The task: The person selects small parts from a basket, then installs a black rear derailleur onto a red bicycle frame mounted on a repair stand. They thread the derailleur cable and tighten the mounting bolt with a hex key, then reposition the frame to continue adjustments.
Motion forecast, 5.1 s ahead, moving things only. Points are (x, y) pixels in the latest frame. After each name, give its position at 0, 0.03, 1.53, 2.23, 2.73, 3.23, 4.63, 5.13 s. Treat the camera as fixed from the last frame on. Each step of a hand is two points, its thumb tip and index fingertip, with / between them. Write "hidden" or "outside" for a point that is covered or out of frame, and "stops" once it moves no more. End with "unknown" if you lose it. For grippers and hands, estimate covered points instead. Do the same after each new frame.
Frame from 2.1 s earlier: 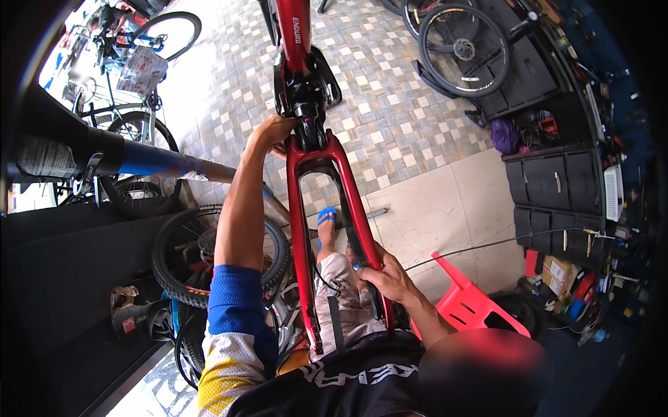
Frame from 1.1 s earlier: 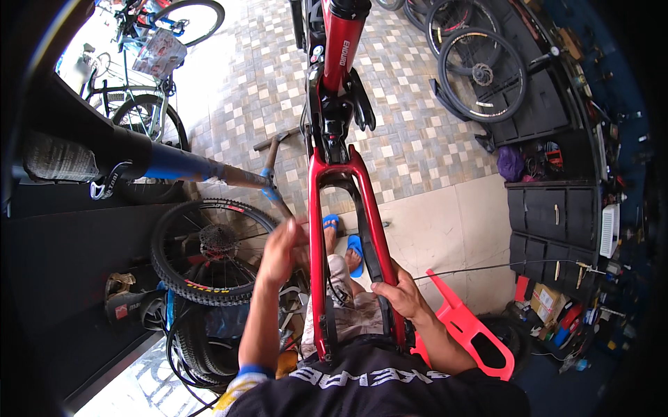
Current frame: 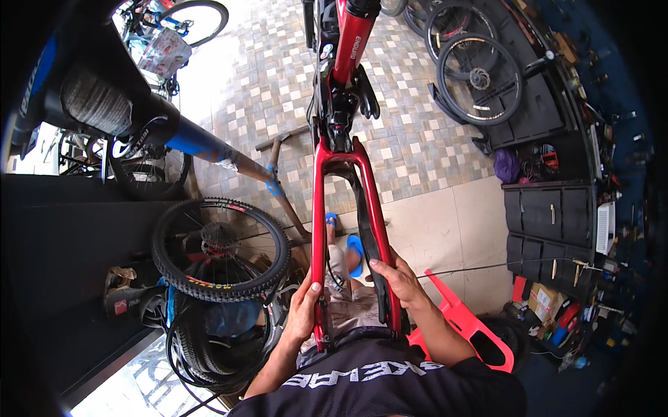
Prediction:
red bicycle frame rear triangle: (362, 177) (363, 177) (361, 174) (365, 162) stops
left hand: (316, 284)/(319, 270) (315, 285)/(318, 271) (345, 110)/(341, 121) (342, 149)/(334, 120) (338, 150)/(335, 124) (332, 159)/(334, 127) (338, 146)/(330, 126) (337, 134)/(318, 123)
right hand: (373, 262)/(368, 252) (373, 262)/(368, 254) (370, 261)/(366, 243) (387, 244)/(377, 236) (385, 244)/(376, 238) (382, 252)/(373, 236) (384, 251)/(375, 230) (383, 254)/(377, 239)

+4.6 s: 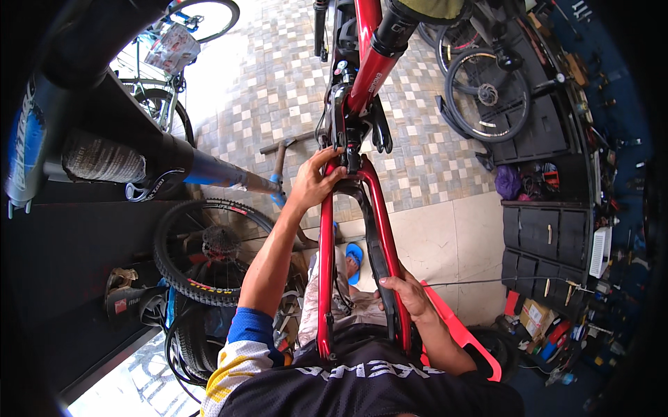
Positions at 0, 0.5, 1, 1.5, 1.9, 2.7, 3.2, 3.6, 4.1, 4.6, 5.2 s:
red bicycle frame rear triangle: (373, 190) (373, 190) (373, 189) (373, 190) (373, 189) (370, 195) (374, 206) (355, 198) (338, 210) (324, 213) (308, 216)
left hand: (345, 172)/(338, 151) (345, 160)/(327, 146) (342, 161)/(321, 155) (341, 161)/(315, 150) (340, 162)/(320, 155) (329, 263)/(331, 257) (335, 272)/(313, 245) (380, 248)/(376, 252) (374, 229)/(368, 232) (434, 197)/(427, 199) (325, 249)/(316, 251)
right hand: (383, 280)/(376, 258) (382, 281)/(377, 264) (383, 277)/(376, 257) (390, 263)/(375, 258) (390, 260)/(376, 254) (379, 261)/(370, 246) (379, 259)/(370, 248) (370, 244)/(358, 242) (454, 239)/(446, 219) (602, 255)/(605, 251) (598, 247)/(599, 248)

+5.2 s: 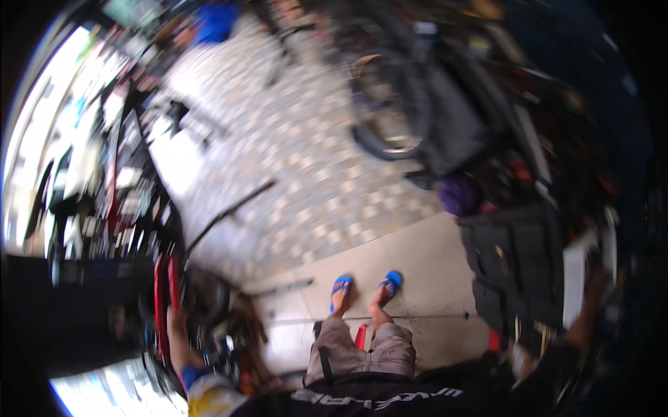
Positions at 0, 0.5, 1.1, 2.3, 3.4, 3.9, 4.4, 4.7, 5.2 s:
red bicycle frame rear triangle: (173, 284) (179, 280) (179, 292) (156, 285) (165, 285) (165, 288) (165, 288) (162, 286) (159, 287)
metal pivot axle bolt: hidden hidden (222, 224) (192, 230) (192, 236) (201, 246) (203, 246) (204, 246) (198, 233)
left hand: (187, 304)/(184, 305) (193, 320)/(189, 311) (192, 332)/(185, 323) (168, 310)/(163, 311) (191, 316)/(174, 287) (191, 315)/(176, 286) (186, 313)/(174, 290) stops
right hand: (598, 257)/(600, 257) (542, 210)/(544, 196) (228, 226)/(229, 221) (202, 230)/(194, 227) (202, 232)/(196, 231) (182, 242)/(173, 240) (179, 242)/(178, 242) (188, 239)/(174, 234) (183, 227)/(165, 220)

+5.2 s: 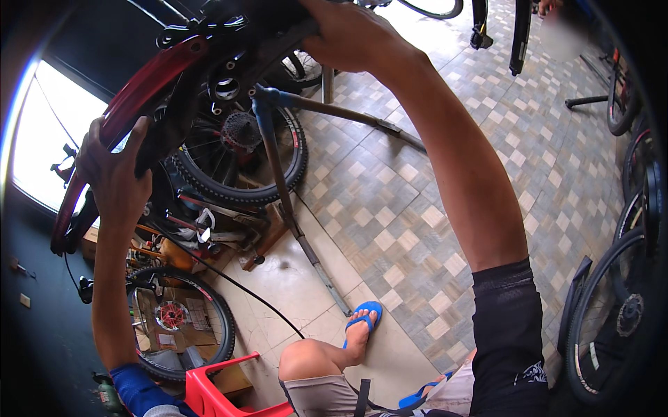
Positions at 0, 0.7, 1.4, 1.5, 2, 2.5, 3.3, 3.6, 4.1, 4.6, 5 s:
red bicycle frame rear triangle: (149, 83) (144, 83) (147, 95) (147, 95) (149, 94) (133, 69) (150, 53) (152, 59) (152, 63) (143, 55) (149, 59)
metal pivot axle bolt: (328, 83) (331, 88) hidden hidden hidden hidden (370, 78) (315, 87) (308, 92) (300, 89) (296, 45)
left hand: (136, 164)/(143, 118) (134, 162)/(145, 115) (136, 150)/(149, 111) (137, 150)/(150, 111) (140, 150)/(153, 111) (115, 125)/(140, 85) (107, 128)/(132, 83) (117, 134)/(134, 87) (124, 143)/(131, 101) (113, 128)/(123, 91) (120, 132)/(128, 90)
right hand: (312, 33)/outside (303, 41)/(295, 7) (227, 25)/(225, 21) (227, 23)/(226, 19) (210, 11)/(219, 7) outside (358, 38)/(351, 6) (299, 53)/outside (287, 59)/outside (273, 57)/(295, 10) (308, 11)/(308, 10)

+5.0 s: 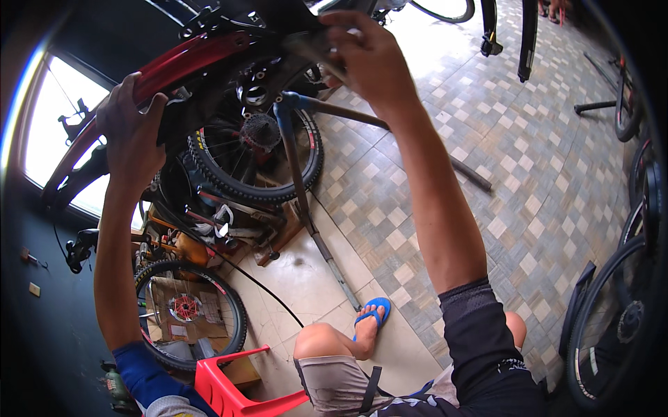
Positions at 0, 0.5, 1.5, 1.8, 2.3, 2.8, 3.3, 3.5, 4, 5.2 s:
metal pivot axle bolt: (318, 59) (436, 258) (377, 97) (373, 68) (367, 66) (366, 67) hidden hidden hidden (309, 47)
right hand: (328, 29)/(328, 27) (443, 245)/(436, 249) (360, 43)/(361, 33) (276, 71)/outside (270, 68)/(314, 3) (269, 67)/(314, 4) (270, 66)/(313, 4) (269, 64)/(313, 4) (308, 43)/(334, 1) (317, 53)/(334, 56)

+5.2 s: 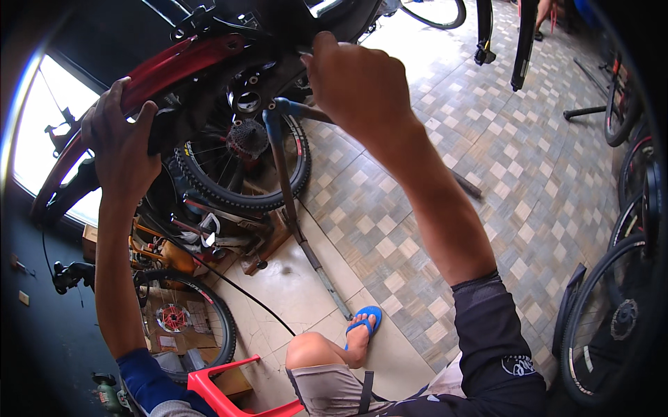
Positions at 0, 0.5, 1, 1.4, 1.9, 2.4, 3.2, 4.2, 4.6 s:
red bicycle frame rear triangle: (172, 68) (178, 67) (177, 70) (181, 61) (180, 70) (180, 68) (202, 124) (105, 80) (163, 104)
left hand: (148, 138)/(153, 105) (146, 136)/(152, 106) (146, 135)/(153, 99) (145, 128)/(152, 90) (148, 134)/(156, 99) (156, 126)/(156, 94) (199, 150)/(191, 129) (80, 130)/(93, 121) (139, 129)/(158, 132)
right hand: (315, 59)/(333, 63) (290, 56)/(313, 57) (321, 47)/(317, 8) (305, 67)/(314, 1) (310, 66)/(318, 7) (310, 61)/(315, 18) (339, 84)/(345, 23) (258, 39)/(261, 56) (273, 19)/(282, 43)

